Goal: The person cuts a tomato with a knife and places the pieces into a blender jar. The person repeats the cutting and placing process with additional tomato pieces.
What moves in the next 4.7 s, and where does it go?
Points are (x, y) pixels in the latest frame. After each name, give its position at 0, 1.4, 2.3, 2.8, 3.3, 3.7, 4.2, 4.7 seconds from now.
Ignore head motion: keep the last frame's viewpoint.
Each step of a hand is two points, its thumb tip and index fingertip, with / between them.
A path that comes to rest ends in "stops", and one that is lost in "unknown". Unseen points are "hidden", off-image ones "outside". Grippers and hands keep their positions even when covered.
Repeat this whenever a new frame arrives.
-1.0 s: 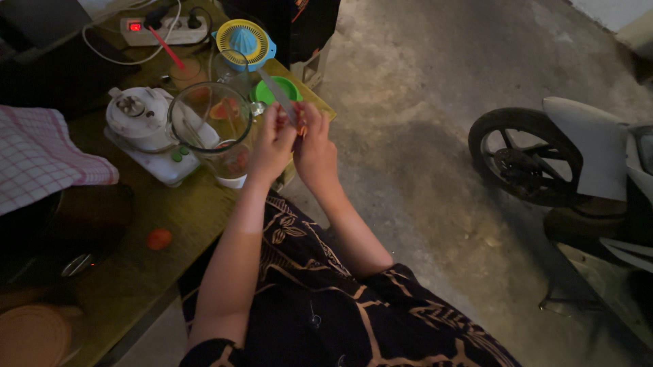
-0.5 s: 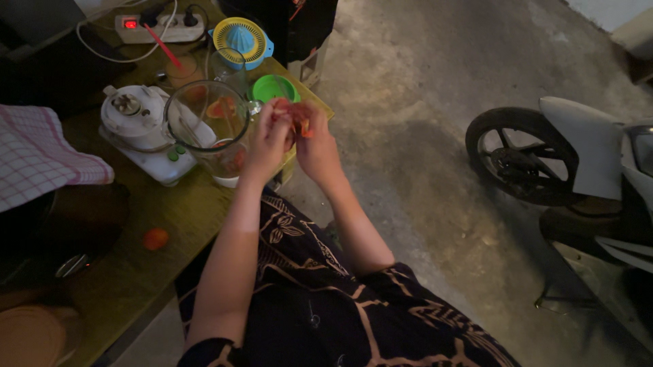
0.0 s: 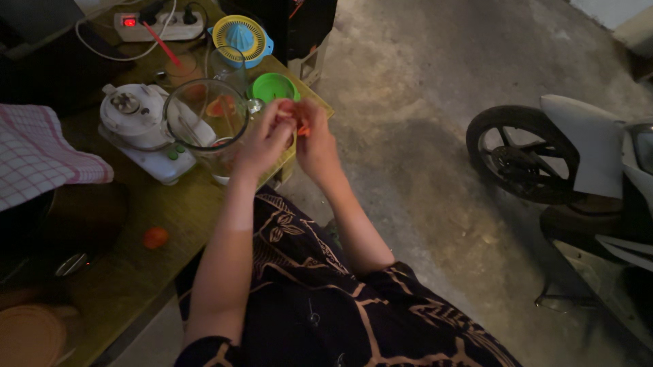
kitchen knife: hidden (286, 103) (292, 102) (300, 99) (290, 103) (296, 101) (303, 105) (303, 103)
red tomato piece: (289, 111) (290, 112) (292, 124) (296, 117) (293, 119) (295, 122) stops
left hand: (290, 123)/(292, 106) (292, 125)/(290, 107) (300, 132)/(301, 120) (302, 127)/(295, 102) (295, 126)/(295, 108) (300, 129)/(299, 114) (295, 127)/(292, 103) (295, 132)/(296, 111)

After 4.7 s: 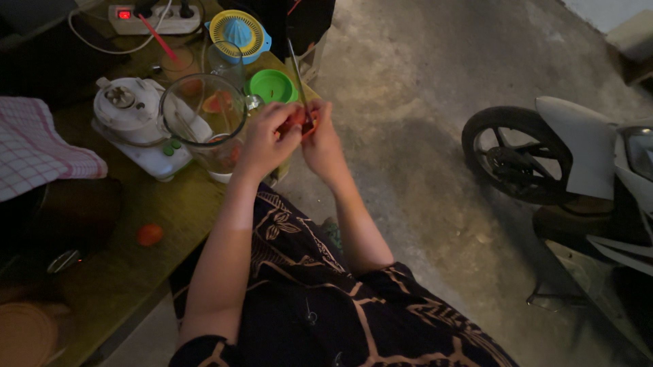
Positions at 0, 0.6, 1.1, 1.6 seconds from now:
left hand: (296, 128)/(297, 107) (291, 127)/(286, 109) (295, 133)/(291, 119) (291, 130)/(289, 121)

